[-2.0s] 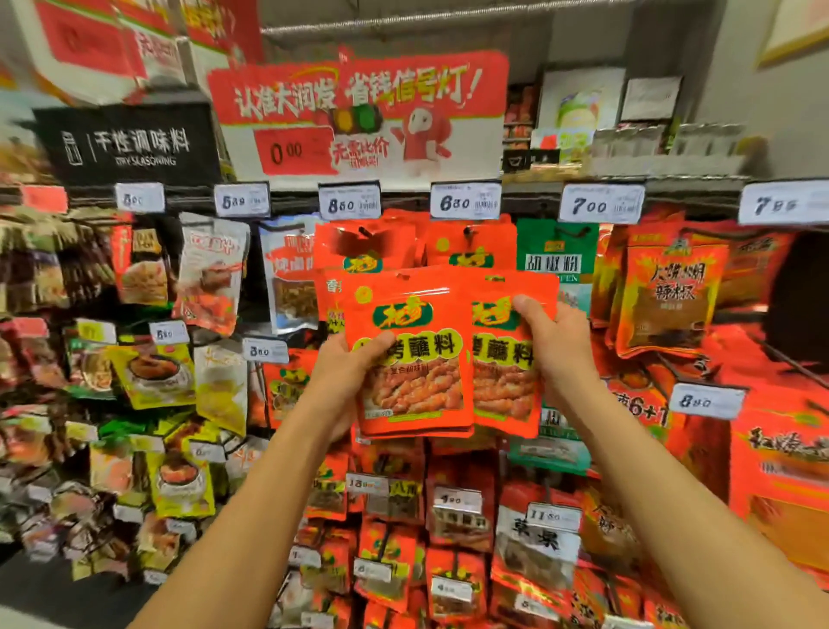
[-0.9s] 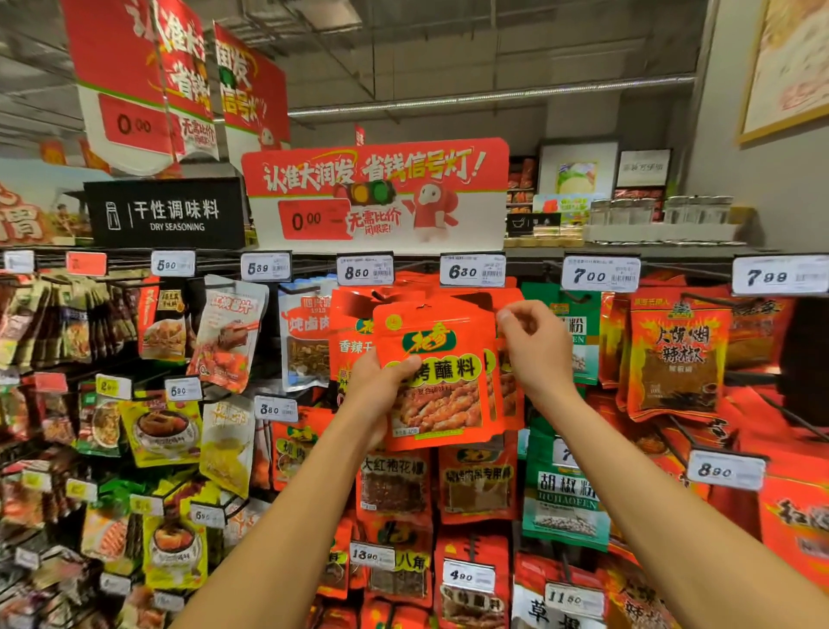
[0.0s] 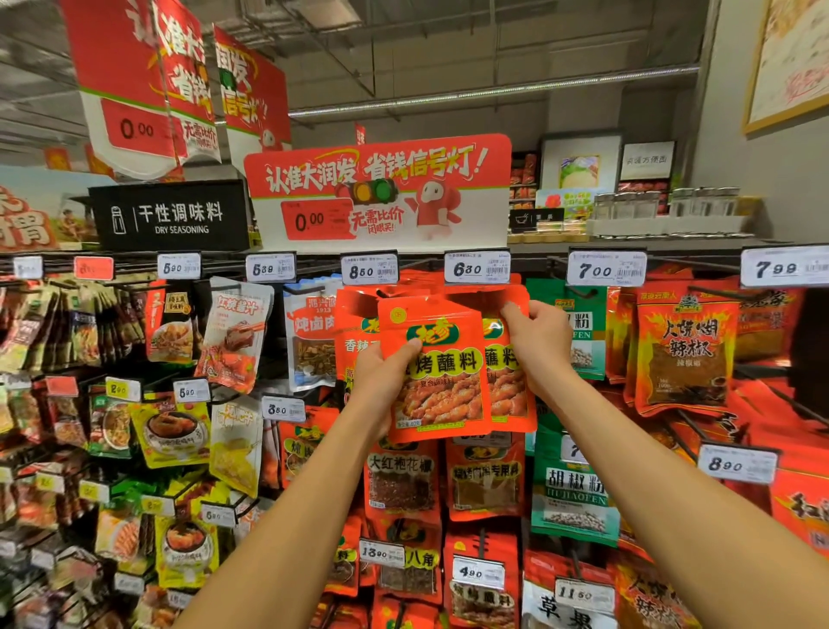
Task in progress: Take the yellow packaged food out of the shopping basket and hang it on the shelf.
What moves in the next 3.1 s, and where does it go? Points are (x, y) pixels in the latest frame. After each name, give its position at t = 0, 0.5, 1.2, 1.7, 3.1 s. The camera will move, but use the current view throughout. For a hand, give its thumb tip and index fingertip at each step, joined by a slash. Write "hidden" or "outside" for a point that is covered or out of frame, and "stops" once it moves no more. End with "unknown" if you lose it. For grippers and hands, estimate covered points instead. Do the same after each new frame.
orange barbecue seasoning packet: (435, 370) (432, 361) (461, 361) (480, 359) (495, 342)
orange barbecue seasoning packet: (503, 359) (500, 355) (523, 359) hidden hidden
left hand: (418, 342)/(418, 343) (411, 333)/(416, 336) (439, 318)/(445, 332) (445, 302)/(452, 334) (473, 349)/(469, 349)
right hand: (507, 304)/(516, 326) (515, 289)/(518, 323) (505, 302)/(522, 287) (503, 292)/(517, 292) (534, 338)/(533, 341)

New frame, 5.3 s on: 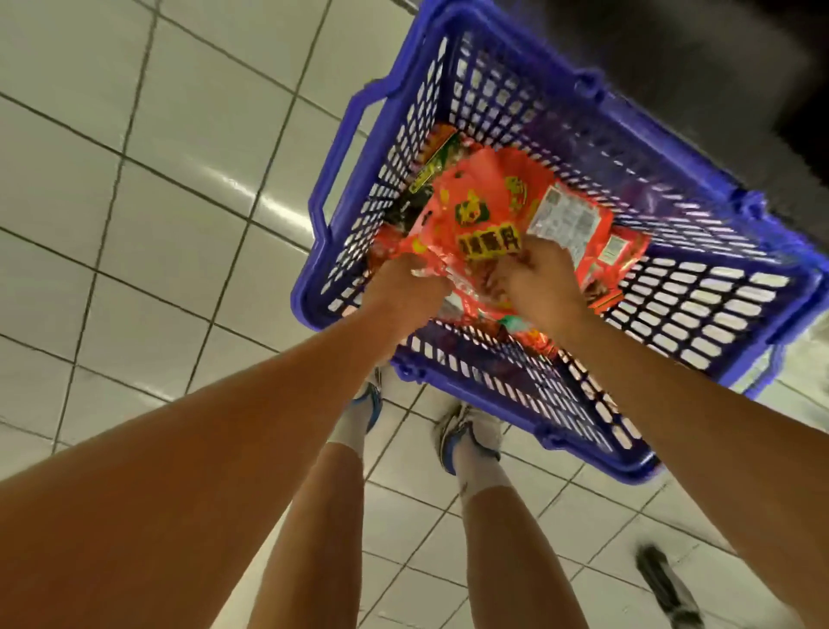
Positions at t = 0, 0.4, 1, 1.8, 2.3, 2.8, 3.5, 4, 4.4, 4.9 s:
orange barbecue seasoning packet: (479, 230) (448, 243) (455, 286) hidden hidden hidden hidden hidden hidden hidden
orange barbecue seasoning packet: (563, 224) (559, 220) (611, 287) hidden hidden hidden hidden hidden hidden hidden
right hand: (495, 270)/(484, 259) (508, 264)/(544, 210) (621, 245)/(612, 239) unknown

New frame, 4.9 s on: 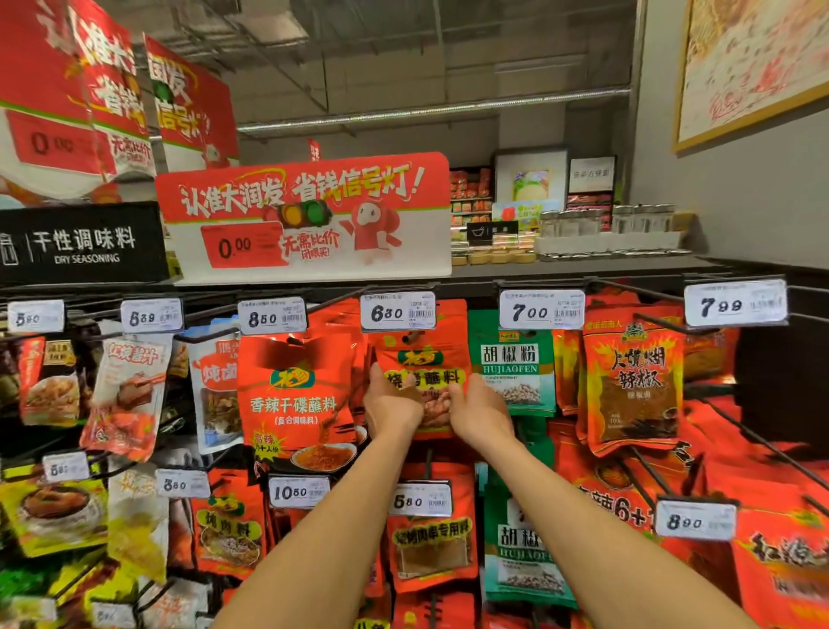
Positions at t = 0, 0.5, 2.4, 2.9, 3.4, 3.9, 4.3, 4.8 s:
left hand: (406, 378)/(389, 370) (408, 385)/(396, 399) outside outside outside outside outside (352, 627)/(359, 627)
right hand: (453, 382)/(464, 396) (462, 386)/(473, 393) outside outside outside outside outside (486, 603)/(476, 620)

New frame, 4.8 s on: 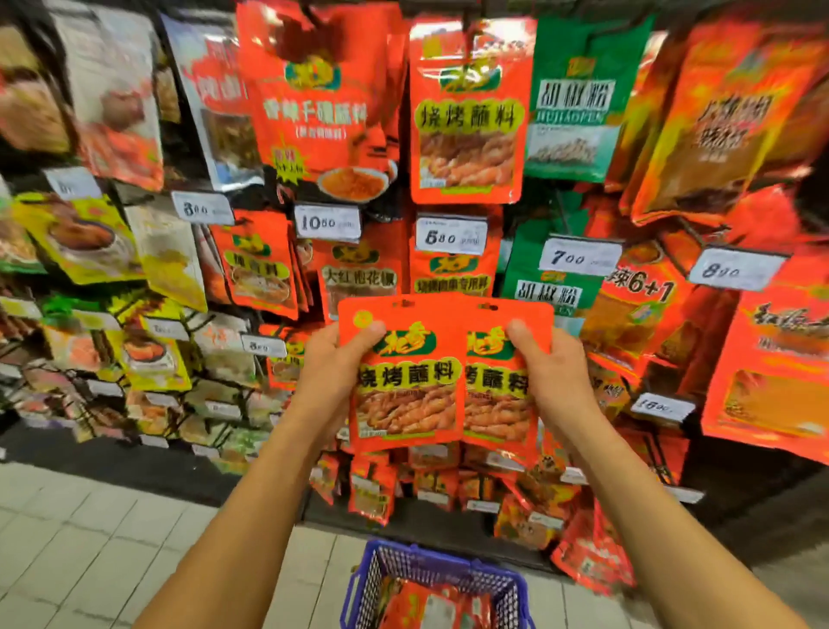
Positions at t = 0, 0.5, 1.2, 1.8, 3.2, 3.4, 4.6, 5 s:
orange barbecue seasoning packet: (405, 372) (400, 238) (432, 164) (467, 132) (470, 110) stops
orange barbecue seasoning packet: (500, 379) (503, 218) (514, 138) hidden hidden hidden hidden hidden
left hand: (386, 327)/(393, 327) (379, 163)/(385, 164) (424, 56)/(422, 78) (439, 19)/(435, 44) (415, 169)/(424, 180) (407, 279)/(417, 284) outside outside
right hand: (510, 320)/(496, 334) (507, 125)/(494, 139) (504, 13)/(495, 64) (511, 27)/(510, 58) (552, 176)/(536, 190) (534, 285)/(522, 297) outside outside

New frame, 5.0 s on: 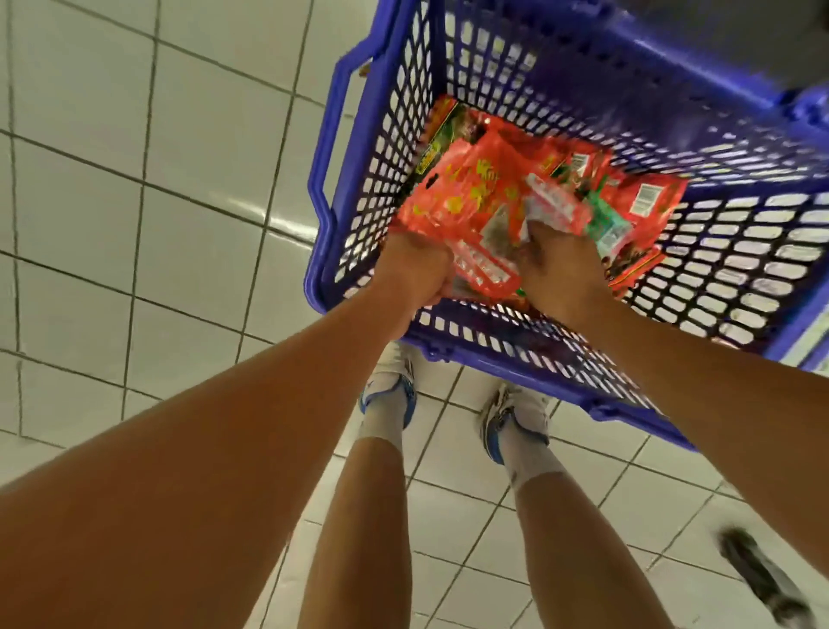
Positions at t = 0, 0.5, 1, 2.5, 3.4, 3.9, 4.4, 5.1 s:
orange barbecue seasoning packet: (516, 208) (418, 223) (458, 222) hidden hidden hidden hidden hidden
orange barbecue seasoning packet: hidden (519, 205) (553, 219) hidden hidden hidden hidden hidden
left hand: (438, 257)/(448, 253) (422, 243)/(429, 226) (438, 245)/(452, 216) unknown
right hand: (523, 250)/(529, 242) (481, 275)/(512, 203) (569, 228)/(561, 244) unknown

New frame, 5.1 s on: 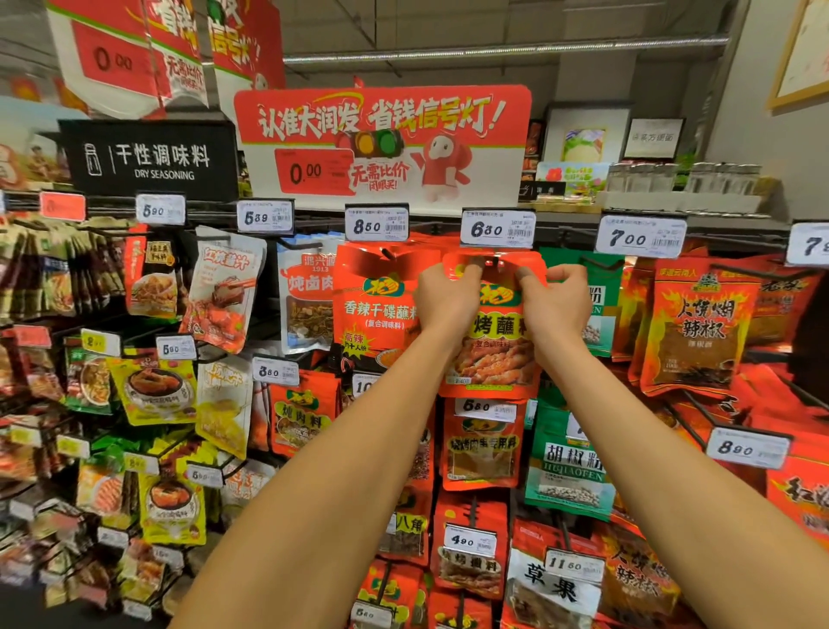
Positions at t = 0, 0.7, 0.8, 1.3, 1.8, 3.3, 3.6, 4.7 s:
orange barbecue seasoning packet: (492, 326) (496, 310) (495, 307) (499, 313) (495, 311) hidden hidden hidden
left hand: (473, 260)/(471, 280) (474, 327)/(460, 289) (475, 326)/(458, 286) (483, 328)/(463, 299) (430, 467)/(442, 473) unknown
right hand: (523, 264)/(543, 274) (524, 289)/(524, 301) (525, 288)/(528, 301) (554, 304)/(553, 302) (529, 496)/(524, 507) outside outside outside

